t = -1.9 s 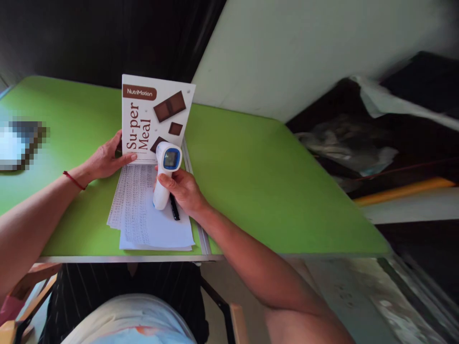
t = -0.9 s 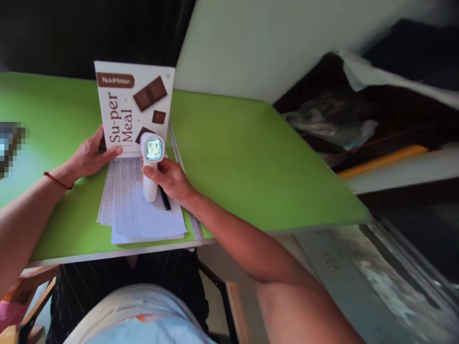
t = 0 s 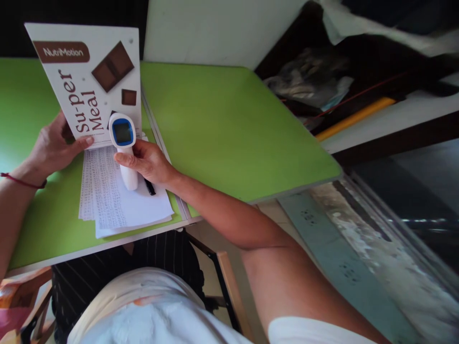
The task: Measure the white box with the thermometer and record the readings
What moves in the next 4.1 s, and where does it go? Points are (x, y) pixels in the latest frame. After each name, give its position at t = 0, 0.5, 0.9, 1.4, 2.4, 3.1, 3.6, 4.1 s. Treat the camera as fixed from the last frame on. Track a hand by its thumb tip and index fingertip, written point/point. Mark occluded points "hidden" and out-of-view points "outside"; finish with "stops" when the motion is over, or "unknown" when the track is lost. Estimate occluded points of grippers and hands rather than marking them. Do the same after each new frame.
white Super Meal box: (92, 88) (72, 81) (72, 86) stops
white and blue infrared thermometer: (125, 149) (146, 117) (152, 131) (156, 138) stops
black pen: (148, 183) (148, 183) (148, 183) (138, 161) (161, 163) stops
left hand: (103, 139)/(85, 123) (75, 136)/(56, 103) (77, 138)/(61, 110) (101, 156)/(64, 121) (106, 160)/(72, 120) unknown
right hand: (106, 158)/(122, 158) (135, 137)/(145, 124) (139, 139)/(146, 130) (134, 159)/(119, 150) (127, 173)/(131, 175) stops

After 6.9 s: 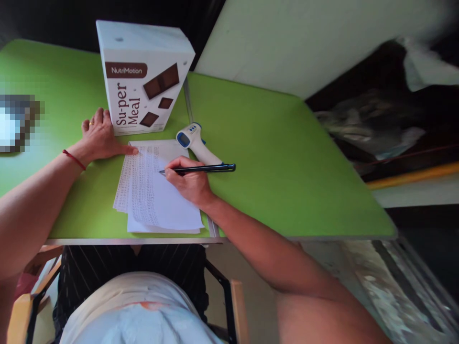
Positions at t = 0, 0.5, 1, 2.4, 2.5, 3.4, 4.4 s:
white and blue infrared thermometer: (196, 143) (196, 143) (196, 143) (196, 143) (196, 143) (196, 143) (201, 121)
black pen: (199, 169) (200, 168) (200, 168) (204, 167) (204, 172) (173, 169) (174, 169)
left hand: (141, 155)/(121, 106) (141, 155)/(120, 107) (138, 154)/(121, 109) (139, 153)/(116, 110) (139, 153)/(116, 110) (138, 143)/(111, 106) unknown
right hand: (163, 171)/(166, 176) (164, 169)/(167, 173) (165, 169)/(168, 174) (167, 163)/(167, 168) (172, 159)/(167, 160) (158, 162)/(157, 158) (183, 136)/(186, 133)

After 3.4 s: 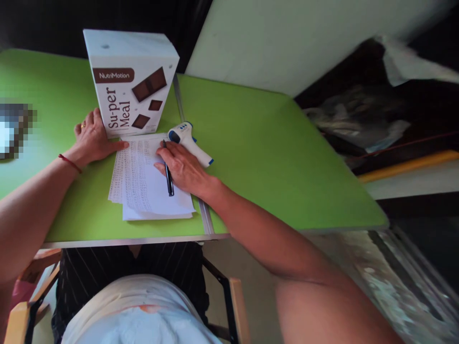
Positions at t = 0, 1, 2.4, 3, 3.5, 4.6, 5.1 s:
white and blue infrared thermometer: (189, 143) (191, 122) (152, 144) (151, 144) (152, 143) (165, 132) (183, 138)
right hand: (153, 164)/(152, 160) (176, 137)/(179, 134) (140, 145)/(145, 155) (137, 144)/(143, 154) (136, 146)/(142, 153) (152, 138)/(151, 149) (173, 151)/(182, 149)

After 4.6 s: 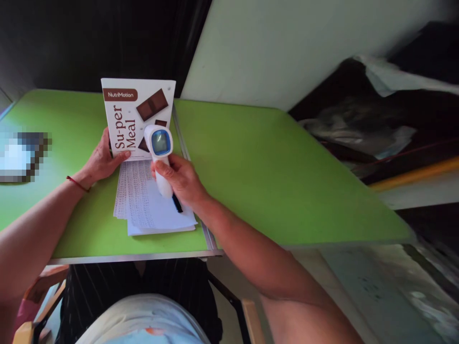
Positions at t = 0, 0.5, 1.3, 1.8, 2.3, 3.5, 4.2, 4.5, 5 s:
white and blue infrared thermometer: (161, 158) (183, 155) (188, 162) stops
black pen: (176, 201) (176, 201) (174, 172) (192, 174) (186, 174) (184, 179) (185, 179) stops
left hand: (132, 153)/(121, 132) (124, 153)/(115, 136) (137, 173)/(109, 132) (138, 176)/(110, 137) (140, 177)/(112, 138) stops
right hand: (152, 160)/(153, 168) (176, 167)/(184, 164) (167, 160)/(161, 155) (163, 160)/(160, 169) (158, 182)/(160, 181) (155, 181)/(161, 186) stops

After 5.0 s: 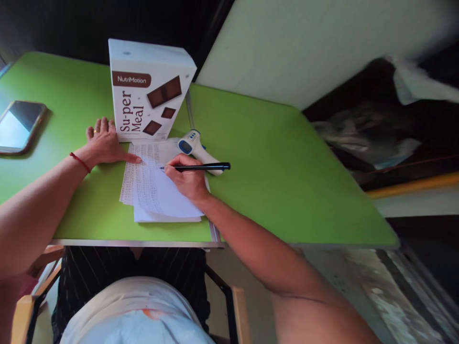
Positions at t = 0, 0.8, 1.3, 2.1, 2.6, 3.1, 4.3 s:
white Super Meal box: (150, 91) (150, 91) (150, 91) (150, 91) (149, 90) (150, 84) (161, 91)
white and blue infrared thermometer: (199, 150) (199, 150) (199, 150) (199, 150) (199, 150) (200, 129) (173, 150)
black pen: (196, 167) (198, 166) (197, 167) (200, 165) (177, 182) (179, 192) (179, 192)
left hand: (143, 161)/(117, 115) (143, 161)/(116, 117) (143, 162)/(118, 115) (145, 162)/(117, 118) (135, 135)/(122, 106) (133, 123)/(121, 104) (133, 128)/(132, 121)
right hand: (163, 167)/(167, 172) (165, 166)/(168, 172) (165, 167)/(169, 172) (166, 163)/(170, 168) (176, 158)/(160, 162) (184, 145)/(192, 143) (158, 151)/(158, 160)

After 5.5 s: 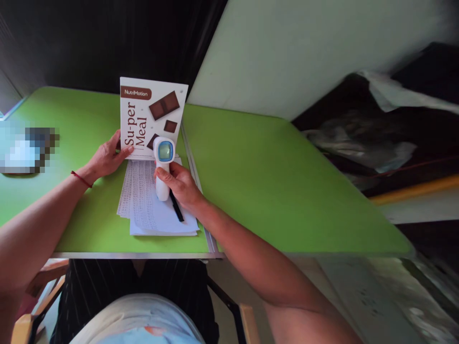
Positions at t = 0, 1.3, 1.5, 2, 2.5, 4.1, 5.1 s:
white and blue infrared thermometer: (164, 166) (163, 166) (164, 166) (163, 166) (163, 166) (190, 162) (195, 151)
black pen: (176, 205) (176, 205) (176, 205) (176, 205) (176, 205) (172, 195) (207, 158)
left hand: (134, 149)/(132, 139) (135, 150)/(131, 139) (136, 149)/(132, 139) (136, 150)/(132, 139) (135, 152)/(131, 139) (139, 178)/(120, 136) (140, 177)/(122, 137)
right hand: (153, 167)/(156, 173) (153, 167)/(158, 174) (154, 167)/(158, 174) (154, 167)/(159, 175) (154, 167)/(158, 175) (158, 188)/(162, 180) (190, 160)/(205, 149)

